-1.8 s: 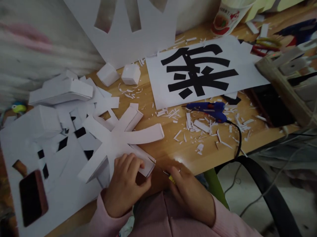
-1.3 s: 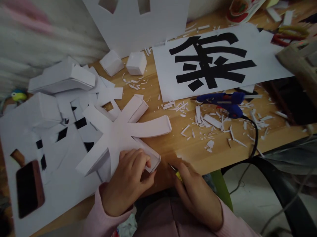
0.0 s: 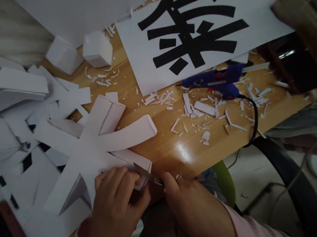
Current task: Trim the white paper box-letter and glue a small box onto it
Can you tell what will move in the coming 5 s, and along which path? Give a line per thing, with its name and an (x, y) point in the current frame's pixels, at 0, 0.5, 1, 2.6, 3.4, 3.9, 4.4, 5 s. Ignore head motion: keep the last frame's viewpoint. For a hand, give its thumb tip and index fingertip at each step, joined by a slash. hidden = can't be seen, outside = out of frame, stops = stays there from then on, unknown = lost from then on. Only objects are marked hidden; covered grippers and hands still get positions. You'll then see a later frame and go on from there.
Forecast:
yellow utility knife: (161, 184) (164, 185) (162, 182) (163, 185) (159, 181) (162, 179) (165, 177) (160, 162)
right hand: (180, 195)/(162, 189) (185, 198)/(167, 190) (177, 191)/(161, 185) (180, 193)/(168, 192) (176, 191)/(162, 186) unknown

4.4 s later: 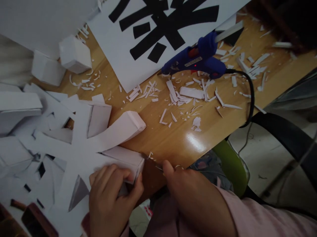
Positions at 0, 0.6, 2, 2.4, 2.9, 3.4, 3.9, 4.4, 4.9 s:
white paper box-letter: (82, 151) (82, 153) (83, 159) (83, 159) (83, 159) (100, 158) (101, 154) (99, 153) (100, 152)
yellow utility knife: (161, 169) (152, 157) (194, 201) outside hidden (156, 215) (166, 190) (177, 183) (182, 185)
left hand: (136, 171)/(132, 185) (134, 174)/(131, 186) (139, 235)/(136, 223) (174, 208)/(182, 210) (184, 214)/(203, 208) (145, 176)/(135, 142) (147, 180)/(138, 159) (135, 177)/(137, 173) (144, 183)/(139, 162)
right hand: (177, 177)/(166, 174) (148, 159)/(149, 159) (168, 175)/(172, 166) (182, 200)/(178, 176) (293, 179)/(254, 175) (161, 192)/(168, 187) (164, 185)/(164, 187) (177, 179)/(174, 182) (174, 184)/(179, 181)

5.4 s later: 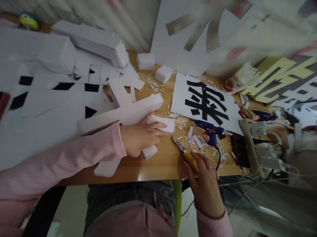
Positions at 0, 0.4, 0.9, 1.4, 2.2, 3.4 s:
white paper box-letter: (129, 120) (129, 117) (145, 109) (152, 112) (153, 124) (158, 132)
left hand: (140, 148)/(154, 147) (122, 154)/(100, 158) (138, 147)/(123, 118) (140, 148)/(130, 127) (145, 148)/(136, 126) (199, 170)/(203, 156)
right hand: (187, 164)/(189, 154) (160, 131)/(154, 120) (164, 130)/(167, 118) unknown

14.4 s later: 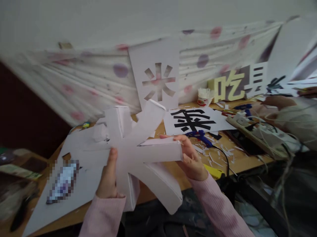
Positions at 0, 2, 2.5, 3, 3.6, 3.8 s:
white paper box-letter: (130, 151) (140, 150) (138, 136) (141, 133) (139, 138) (139, 137)
yellow utility knife: (211, 170) (211, 170) (192, 163) (192, 159) (183, 156) (184, 155)
right hand: (183, 154)/(174, 139) (170, 160)/(183, 135) (192, 167)/(191, 158) (187, 156)/(182, 152) (173, 151)/(172, 153) (174, 151)/(173, 153)

